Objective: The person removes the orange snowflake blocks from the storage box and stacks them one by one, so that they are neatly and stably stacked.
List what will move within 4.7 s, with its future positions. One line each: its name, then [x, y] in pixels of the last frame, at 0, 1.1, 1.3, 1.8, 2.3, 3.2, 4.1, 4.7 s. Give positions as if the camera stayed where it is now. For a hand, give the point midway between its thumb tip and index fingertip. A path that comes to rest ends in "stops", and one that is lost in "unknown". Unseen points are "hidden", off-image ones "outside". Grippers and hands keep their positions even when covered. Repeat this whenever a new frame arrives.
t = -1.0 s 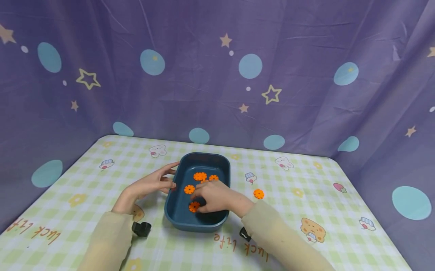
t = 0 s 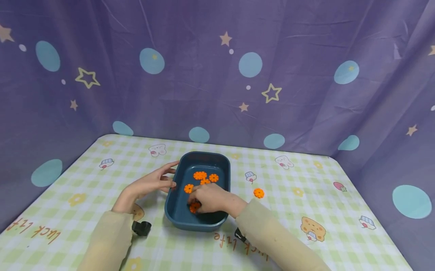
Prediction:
orange snowflake block: [194, 206] [196, 205] [199, 203] [209, 194] [222, 186] [247, 184] [258, 190] [258, 191]
right hand: [184, 209] [186, 210] [188, 208] [199, 198] [211, 188] [237, 185] [247, 192] [248, 194]

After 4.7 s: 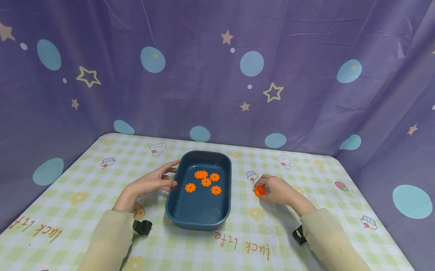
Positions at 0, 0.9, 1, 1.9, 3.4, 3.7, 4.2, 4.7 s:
right hand: [249, 193] [249, 194] [249, 194] [248, 194] [207, 181] [204, 186] [204, 191] [206, 191]

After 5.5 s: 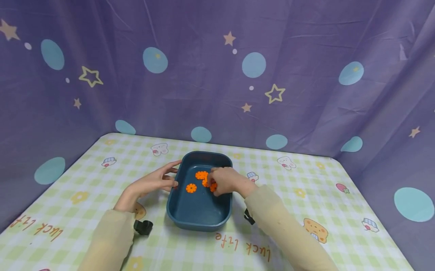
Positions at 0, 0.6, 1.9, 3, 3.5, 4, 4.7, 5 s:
orange snowflake block: [213, 187] [215, 182] [229, 178] [254, 184] [260, 189] stops
right hand: [204, 190] [204, 186] [217, 181] [243, 185] [249, 191] stops

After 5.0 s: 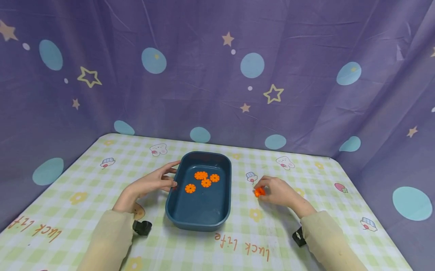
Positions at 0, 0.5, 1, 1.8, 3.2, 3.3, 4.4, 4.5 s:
right hand: [249, 194] [249, 194] [247, 186] [228, 177] [189, 185] [187, 187] [183, 195] [184, 194]

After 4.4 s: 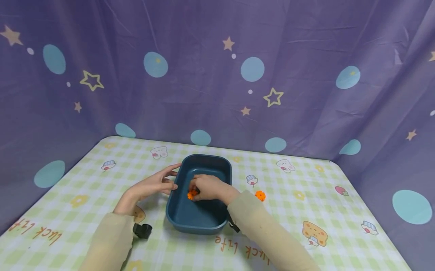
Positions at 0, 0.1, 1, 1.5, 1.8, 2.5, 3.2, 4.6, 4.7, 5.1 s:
orange snowflake block: [192, 194] [193, 194] [193, 194] [201, 190] [206, 186] [219, 178] [238, 178] [259, 192] stops
right hand: [184, 197] [184, 197] [185, 196] [191, 192] [197, 188] [209, 181] [229, 179] [250, 193] stops

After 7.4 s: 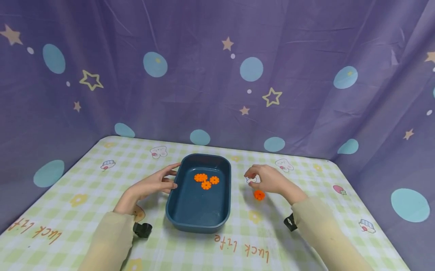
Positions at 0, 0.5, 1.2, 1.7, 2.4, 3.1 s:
right hand: [240, 181] [228, 177] [206, 180] [199, 185] [197, 188] [198, 189]

